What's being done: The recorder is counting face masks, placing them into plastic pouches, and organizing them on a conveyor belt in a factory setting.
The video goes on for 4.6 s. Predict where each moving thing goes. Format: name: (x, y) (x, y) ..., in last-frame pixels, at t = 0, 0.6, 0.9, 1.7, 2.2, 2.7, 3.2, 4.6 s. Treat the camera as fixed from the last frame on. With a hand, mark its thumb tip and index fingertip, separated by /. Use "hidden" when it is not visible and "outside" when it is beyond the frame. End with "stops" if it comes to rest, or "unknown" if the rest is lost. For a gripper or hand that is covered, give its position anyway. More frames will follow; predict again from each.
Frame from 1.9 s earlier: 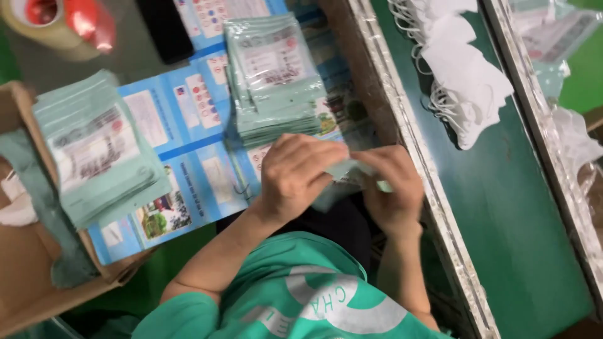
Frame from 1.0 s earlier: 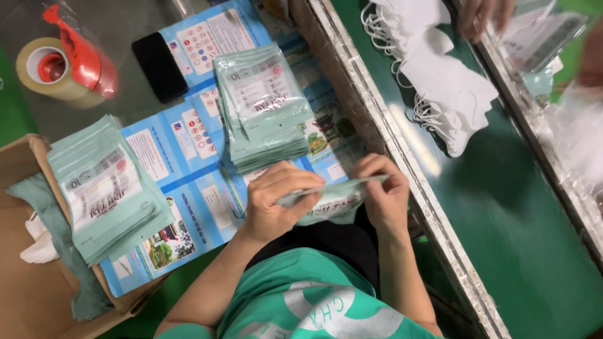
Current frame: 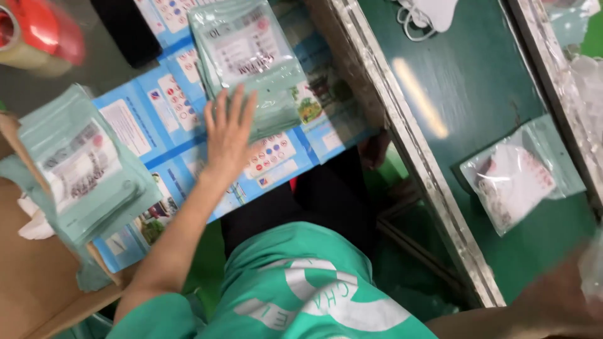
green plastic mask pouch: (593, 268) outside outside hidden hidden hidden hidden hidden
green plastic mask pouch: (245, 51) (245, 51) (245, 51) (245, 51) (245, 51) (229, 46) (234, 34) (274, 36)
stack of white face masks: (432, 13) outside (393, 35) (549, 124) (505, 104) (465, 96) (254, 59) (329, 95)
left hand: (265, 149)/(254, 92) (299, 129)/(290, 82) (376, 59)/outside (484, 155)/(533, 65) (462, 121)/(481, 85) (255, 88)/(253, 85) (275, 68)/(278, 52) (308, 103)/(302, 88)
right hand: (501, 233)/(528, 225) outside (412, 41)/(409, 15) (510, 137)/outside (487, 133)/(544, 100) (479, 103)/(475, 93) (284, 55)/(274, 47) (354, 122)/(349, 120)

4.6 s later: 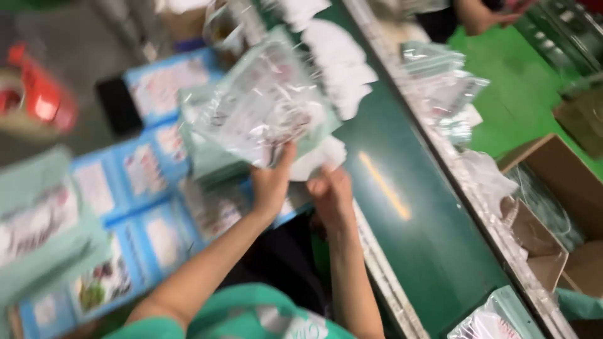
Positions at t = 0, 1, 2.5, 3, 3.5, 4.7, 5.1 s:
green plastic mask pouch: (264, 102) (280, 251) (433, 226) (440, 239) stops
green plastic mask pouch: hidden (227, 131) (227, 131) (227, 131) (227, 131) (206, 130) (184, 125)
stack of white face masks: (306, 141) (281, 255) (426, 227) (436, 240) stops
stack of white face masks: (339, 66) (339, 66) (339, 66) (383, 163) (393, 205) (374, 130) (247, 143)
left hand: (291, 146)/(285, 136) (242, 271)/(245, 253) (319, 224)/(325, 196) (375, 167)/(386, 139) (394, 212)/(412, 150) (226, 157)/(228, 154) (238, 151)/(240, 134)
right hand: (327, 164)/(323, 163) (339, 275)/(370, 259) (402, 234)/(416, 201) (402, 172)/(402, 150) (393, 213)/(463, 171) (371, 139)/(367, 138) (240, 145)/(231, 137)

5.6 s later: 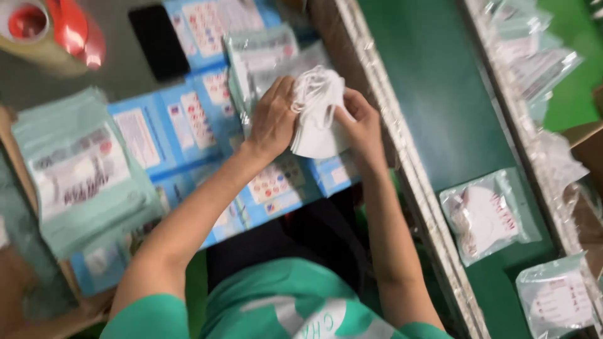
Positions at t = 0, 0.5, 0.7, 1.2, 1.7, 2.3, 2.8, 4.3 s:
green plastic mask pouch: (283, 80) (338, 84) (319, 97) (330, 99) (363, 156) (352, 179) (514, 212) (524, 225)
stack of white face masks: (318, 111) (340, 133) (334, 125) (331, 108) (363, 156) (346, 189) (524, 212) (532, 231)
stack of white face masks: hidden hidden hidden hidden (408, 61) (408, 61) (408, 61) (476, 144)
left hand: (297, 106)/(303, 89) (332, 141)/(327, 133) (332, 151)/(324, 131) (358, 187)/(368, 178) (339, 159)/(341, 149) (328, 158)/(326, 161) (295, 166)/(297, 113) (443, 174)/(452, 91)
right hand: (333, 108)/(334, 101) (358, 133)/(362, 125) (343, 133)/(356, 121) (364, 151)/(357, 157) (401, 162)/(422, 147) (381, 168)/(381, 168) (525, 239)/(541, 245) (443, 162)/(501, 129)

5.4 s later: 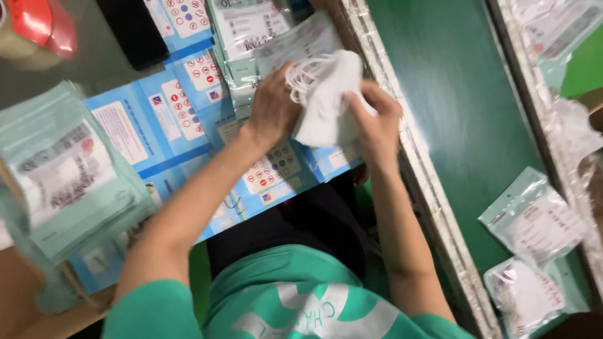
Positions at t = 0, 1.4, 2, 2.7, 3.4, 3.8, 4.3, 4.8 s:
green plastic mask pouch: (300, 52) (316, 84) (379, 145) (394, 190) outside hidden hidden hidden
stack of white face masks: (325, 96) (327, 87) (375, 146) (394, 198) outside hidden hidden hidden
left hand: (309, 90)/(306, 87) (330, 144)/(332, 135) (334, 145)/(334, 132) (347, 164)/(349, 159) (444, 218)/(466, 212) (465, 267)/(481, 267) outside outside
right hand: (348, 95)/(350, 88) (342, 132)/(336, 128) (399, 147)/(418, 132) (391, 174)/(387, 172) (445, 282)/(464, 271) (494, 326)/(513, 321) outside outside

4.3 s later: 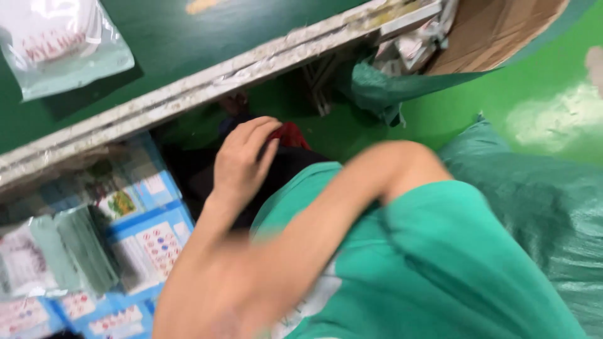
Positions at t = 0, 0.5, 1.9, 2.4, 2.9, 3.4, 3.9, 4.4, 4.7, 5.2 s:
stack of white face masks: hidden hidden hidden hidden outside outside (45, 116) (45, 108) (49, 105) (35, 130)
green sack lined with cardboard: (481, 42) (468, 50) (473, 21) (397, 54) (277, 106) (58, 202) (58, 202) hidden hidden hidden
left hand: (273, 146)/(275, 123) (375, 105)/(383, 91) (376, 103)/(371, 65) (329, 285)/(318, 263) outside/(107, 307) outside (66, 135)/outside (99, 131)/(26, 112) (117, 131)/(1, 113) (89, 158)/(1, 147)
right hand: (309, 90)/(296, 82) (435, 85)/(432, 69) unknown

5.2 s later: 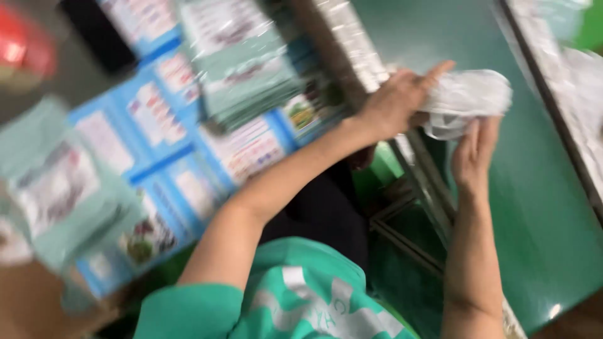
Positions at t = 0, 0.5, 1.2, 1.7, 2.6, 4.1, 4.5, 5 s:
green plastic mask pouch: (226, 28) (229, 31) (270, 57) (281, 18) (251, 63) (336, 175) (349, 171) (481, 152)
stack of white face masks: (466, 96) (466, 98) (286, 97) (307, 103) (295, 84) (333, 183) (346, 179) (483, 158)
left hand: (413, 112)/(444, 60) (235, 60)/(236, 56) (252, 66)/(249, 64) (272, 90)/(263, 56) (285, 106)/(273, 90) (313, 163)/(318, 156) (327, 165)/(324, 149) (194, 88)/(171, 73)
right hand: (474, 115)/(493, 83) (470, 107)/(469, 99) (296, 90)/(299, 86) (331, 86)/(339, 69) (322, 122)/(315, 111) (375, 147)/(374, 147) (376, 159)/(378, 158) (325, 91)/(325, 69)

